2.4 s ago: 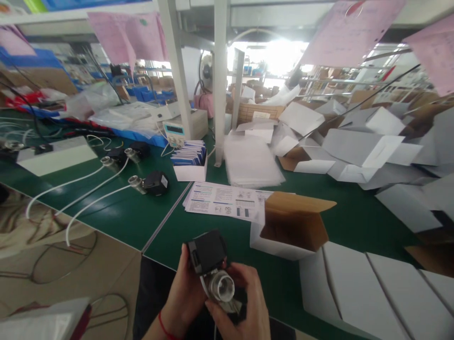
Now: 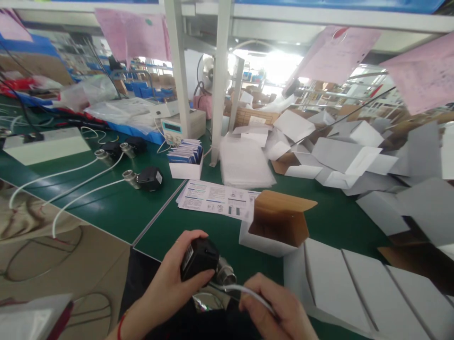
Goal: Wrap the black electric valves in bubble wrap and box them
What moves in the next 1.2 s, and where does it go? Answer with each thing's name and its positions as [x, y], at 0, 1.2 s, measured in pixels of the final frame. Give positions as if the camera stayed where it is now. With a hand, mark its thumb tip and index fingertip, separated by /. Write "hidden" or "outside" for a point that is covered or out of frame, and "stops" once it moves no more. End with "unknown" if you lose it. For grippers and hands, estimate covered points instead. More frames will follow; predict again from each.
left hand: [207, 268]/[206, 240] [212, 260]/[203, 234]
right hand: [247, 272]/[246, 297] [216, 296]/[208, 301]

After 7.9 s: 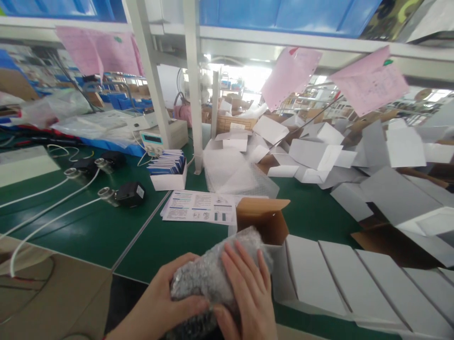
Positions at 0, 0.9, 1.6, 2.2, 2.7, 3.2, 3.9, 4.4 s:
black electric valve with white cable: [209, 281] [252, 273] [232, 241] [233, 249] [245, 248] [252, 253] [232, 248] [225, 252]
white cardboard box with brown interior: [261, 227] [235, 218] [230, 223] [238, 230] [242, 234] [242, 239] [220, 248] [221, 248]
bubble wrap bag: [216, 276] [250, 267] [229, 239] [230, 245] [243, 247] [250, 252] [219, 245] [216, 249]
left hand: [209, 298]/[206, 271] [212, 237]/[209, 253] [198, 245]/[191, 269] [219, 266]/[231, 253] [229, 242]/[232, 250] [253, 264]/[251, 253] [248, 291]/[254, 270] [244, 298]/[249, 275]
right hand: [220, 310]/[217, 269] [268, 268]/[256, 246] [246, 251]/[234, 226] [235, 260]/[228, 239] [258, 258]/[253, 252] [260, 270]/[262, 217] [236, 275]/[242, 233] [235, 272]/[237, 238]

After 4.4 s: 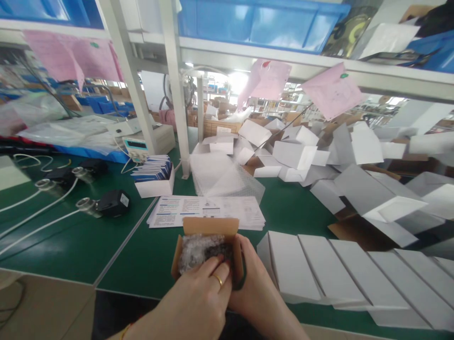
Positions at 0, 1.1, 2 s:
black electric valve with white cable: [211, 255] [207, 269] hidden
white cardboard box with brown interior: [208, 251] [212, 260] [208, 273]
bubble wrap bag: [202, 253] [207, 268] hidden
left hand: [229, 296]/[234, 275] [165, 302]/[178, 290] [186, 278]/[190, 281]
right hand: [222, 273]/[222, 240] [222, 285]/[231, 244] [210, 305]/[203, 273]

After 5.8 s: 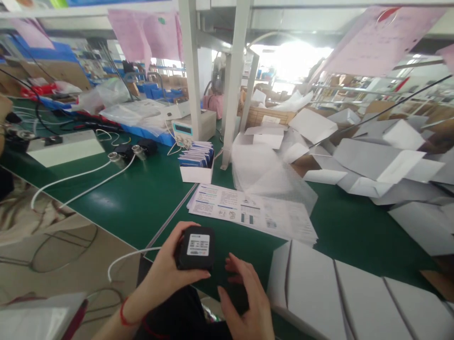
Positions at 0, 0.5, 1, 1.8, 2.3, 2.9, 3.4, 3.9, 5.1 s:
black electric valve with white cable: [196, 248] [237, 247] [245, 272] [236, 267] [238, 268] [252, 275] [241, 277] [215, 300] [180, 275]
left hand: [207, 267]/[199, 229] [235, 259]/[226, 226] [230, 283]/[229, 242] [235, 288]/[221, 236] [233, 281]/[221, 237] [235, 291]/[233, 248] [239, 300]/[230, 241] outside/[217, 255] [187, 273]/[183, 257]
right hand: [228, 284]/[227, 257] [230, 269]/[248, 245] [257, 268]/[240, 258] [249, 274]/[221, 278] [245, 293]/[220, 291] [262, 289]/[237, 315] [253, 291]/[225, 318] [237, 290]/[224, 299] [198, 320]/[197, 326]

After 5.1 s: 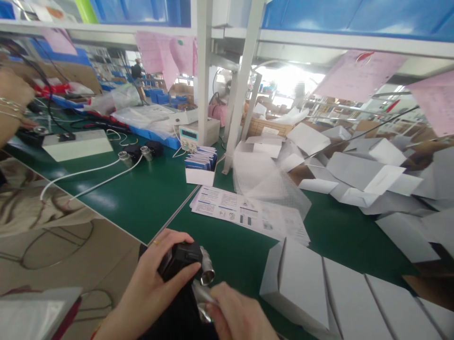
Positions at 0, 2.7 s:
left hand: [194, 258]/[189, 245] [202, 248]/[193, 264]

